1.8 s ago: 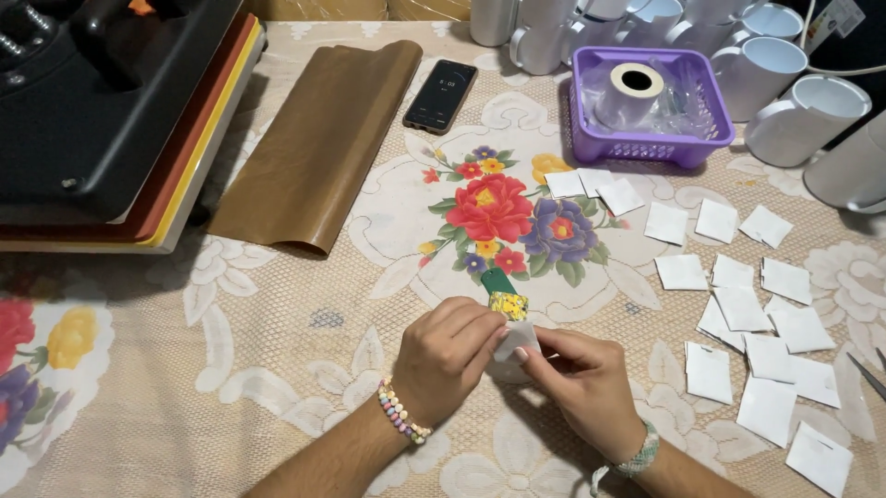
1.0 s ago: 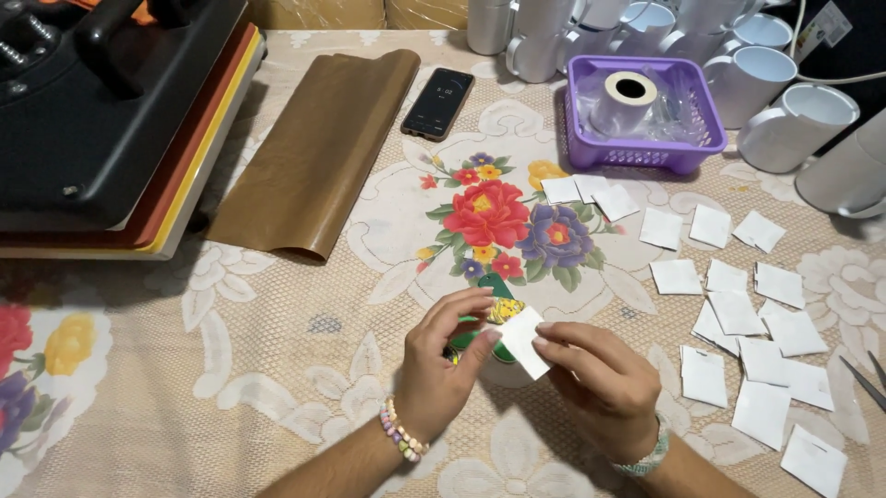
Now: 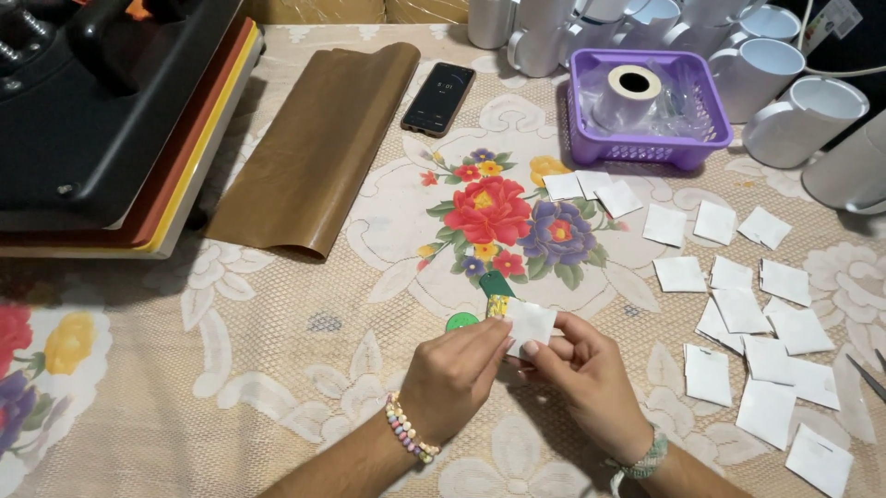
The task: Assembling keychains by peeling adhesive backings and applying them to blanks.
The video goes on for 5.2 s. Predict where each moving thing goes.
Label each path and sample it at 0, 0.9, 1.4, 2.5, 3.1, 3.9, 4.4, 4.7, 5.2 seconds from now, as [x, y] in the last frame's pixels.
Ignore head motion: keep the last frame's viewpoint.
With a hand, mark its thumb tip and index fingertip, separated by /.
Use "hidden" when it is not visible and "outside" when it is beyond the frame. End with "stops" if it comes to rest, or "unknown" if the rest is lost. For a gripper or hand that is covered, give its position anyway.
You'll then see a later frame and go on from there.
white folded paper sleeve: [529, 329] [522, 336] [527, 335] [527, 329] [524, 327] [542, 311] [568, 308] [564, 307] [525, 322]
left hand: [505, 343]/[509, 323] [496, 335]/[502, 317] [500, 335]/[503, 313] [495, 334]/[498, 340] [495, 331]/[499, 339] [486, 317]/[486, 321] [467, 310]/[466, 298] [479, 318]/[481, 313] [497, 326]/[486, 308]
right hand: [529, 347]/[522, 327] [520, 360]/[516, 339] [522, 357]/[521, 340] [535, 340]/[529, 321] [539, 353]/[532, 299] [551, 342]/[548, 284] [578, 346]/[580, 277] [573, 350]/[562, 280] [542, 357]/[530, 291]

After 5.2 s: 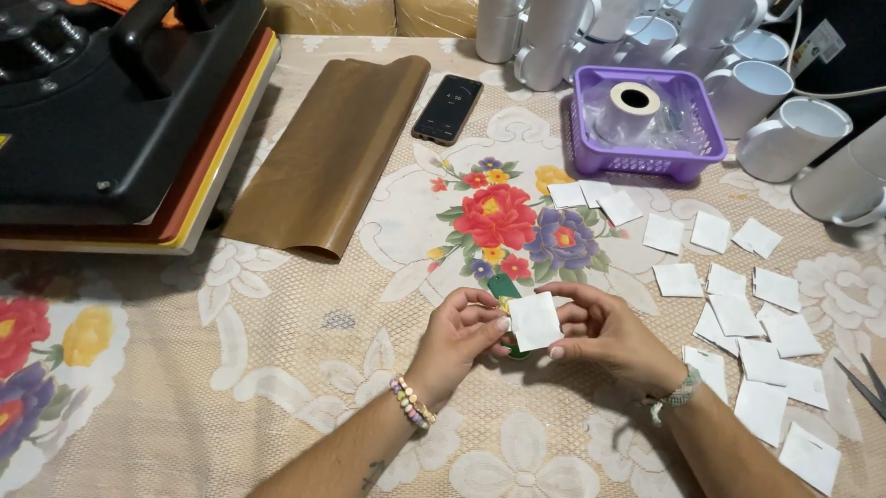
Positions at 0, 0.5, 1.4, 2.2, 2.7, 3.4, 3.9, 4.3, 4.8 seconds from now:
white folded paper sleeve: [534, 321] [534, 319] [576, 288] hidden hidden hidden hidden hidden hidden
white folded paper sleeve: [677, 279] [677, 279] [677, 279] [677, 279] [677, 279] [682, 284] [525, 324] [517, 318] [520, 331]
left hand: [507, 325]/[496, 307] [514, 336]/[505, 307] [506, 327]/[513, 300] [495, 323]/[497, 301] [501, 323]/[503, 302] [497, 322]/[500, 300] [519, 340]/[508, 300] [506, 327]/[498, 301] [523, 364]/[522, 292]
right hand: [550, 355]/[538, 292] [545, 317]/[531, 288] [581, 295]/[579, 255] [823, 106]/[826, 112] [798, 102]/[800, 88] [678, 296]/[685, 271] [552, 333]/[551, 303] [544, 342]/[534, 325] [541, 348]/[531, 349]

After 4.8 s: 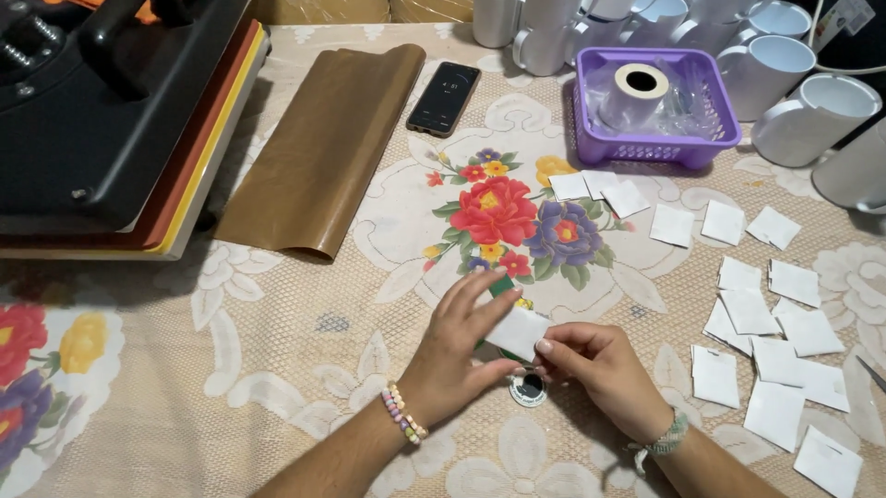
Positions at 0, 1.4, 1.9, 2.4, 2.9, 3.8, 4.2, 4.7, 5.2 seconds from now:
white folded paper sleeve: [518, 332] [519, 359] [513, 358] [501, 320] [507, 329] [523, 348] hidden hidden hidden
left hand: [520, 367]/[518, 292] [521, 371]/[531, 332] [525, 387]/[529, 333] [490, 333]/[505, 305] [464, 282]/[471, 277] [529, 383]/[545, 308] [471, 290]/[468, 268] [460, 282]/[458, 270] [459, 278]/[458, 266]
right hand: [541, 348]/[531, 349] [524, 366]/[533, 360] [530, 362]/[535, 363] [546, 332]/[547, 322] [547, 329]/[542, 318] [553, 361]/[541, 340] [860, 76]/[836, 84] [860, 94]/[842, 87] [756, 237]/[752, 227]

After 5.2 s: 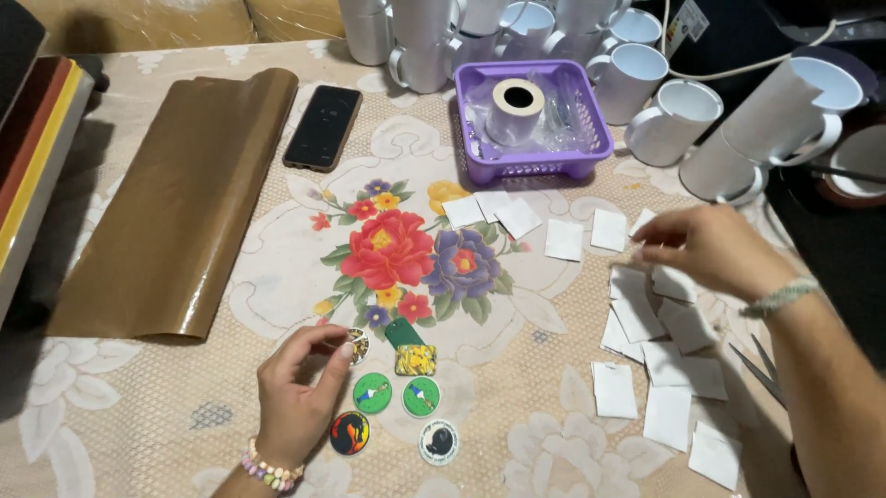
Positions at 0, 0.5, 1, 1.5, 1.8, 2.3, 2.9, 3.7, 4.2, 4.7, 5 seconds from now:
white folded paper sleeve: [615, 390] [610, 387] [566, 380] [465, 393] [462, 386] [458, 374] [498, 368] [545, 305] [630, 193] [702, 73] hidden
left hand: [349, 349]/[348, 334] [340, 349]/[341, 336] [411, 398]/[408, 376] [440, 386]/[447, 371] [439, 379]/[443, 376] [432, 371]/[432, 367] [392, 357]/[396, 338] [380, 349]/[382, 338] [393, 361]/[397, 346] [408, 372]/[413, 362] [410, 372]/[414, 360]
right hand: [639, 254]/[636, 243] [614, 409]/[613, 363] [571, 388]/[561, 367] [466, 394]/[460, 352] [462, 390]/[458, 354] [453, 408]/[451, 350] [512, 395]/[492, 350] [546, 336]/[536, 275] [627, 194]/[623, 200] [721, 98]/[720, 92] [716, 103]/[716, 95]

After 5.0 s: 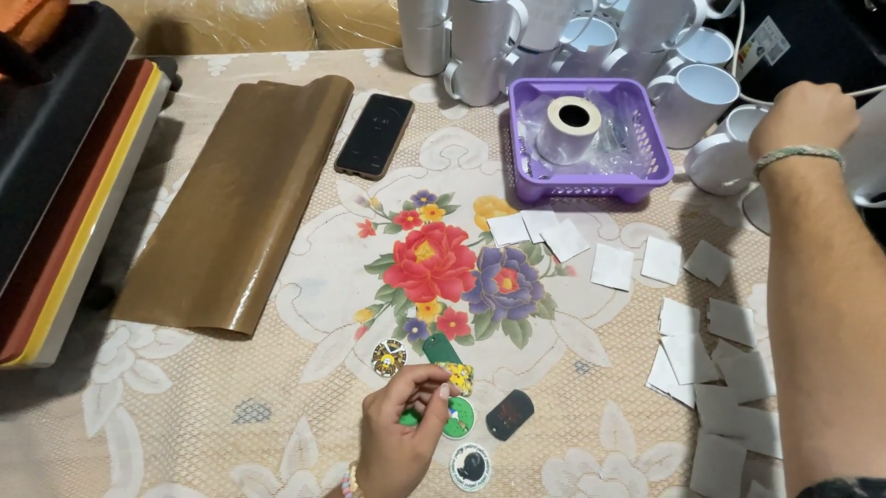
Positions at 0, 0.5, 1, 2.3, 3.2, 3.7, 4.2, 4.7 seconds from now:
white folded paper sleeve: [689, 358] [689, 358] [684, 350] [448, 429] [452, 428] [460, 409] [465, 417] [460, 429]
left hand: [445, 388]/[450, 376] [450, 397]/[457, 386] [450, 403]/[457, 391] [455, 444]/[461, 403] [459, 446]/[463, 401] [465, 444]/[450, 380] [475, 465]/[456, 407] [472, 463]/[455, 398]
right hand: [787, 133]/[787, 124] [679, 331]/[685, 312] [684, 367]/[696, 325] [471, 441]/[474, 429] [477, 426]/[477, 422] [494, 391]/[482, 397] [483, 407]/[463, 392] [502, 379]/[467, 384]

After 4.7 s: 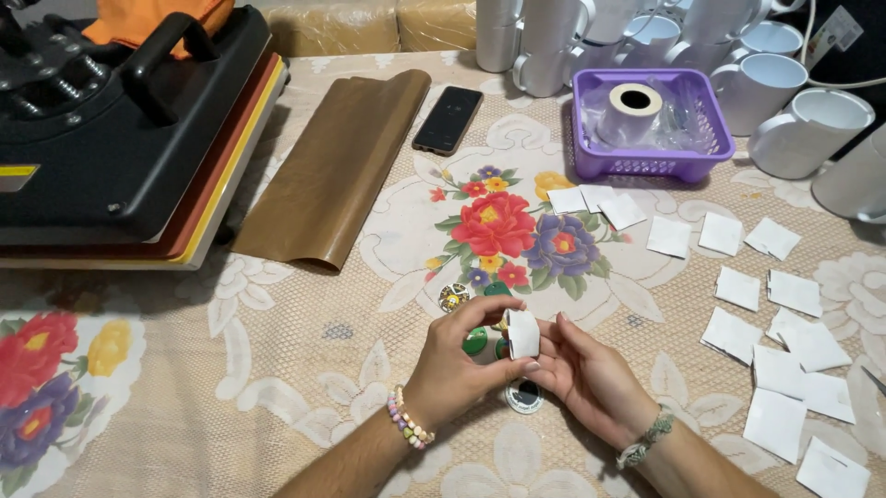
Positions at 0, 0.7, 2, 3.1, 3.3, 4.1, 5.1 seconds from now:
white folded paper sleeve: [522, 333] [505, 317] hidden hidden hidden hidden hidden
white folded paper sleeve: [773, 238] [773, 238] [773, 238] [773, 238] [765, 232] [524, 351] [507, 331]
left hand: [531, 363]/[520, 305] [518, 357]/[495, 290] [512, 336]/[503, 290] [497, 329]/[498, 301] [495, 328]/[495, 299] [517, 346]/[521, 314] [499, 328]/[497, 300]
right hand: [557, 318]/[524, 324] [571, 301]/[565, 289] [865, 88]/[850, 85] [764, 256]/[792, 203] [764, 253]/[796, 203] [544, 333]/[541, 306] [542, 350]/[549, 345]

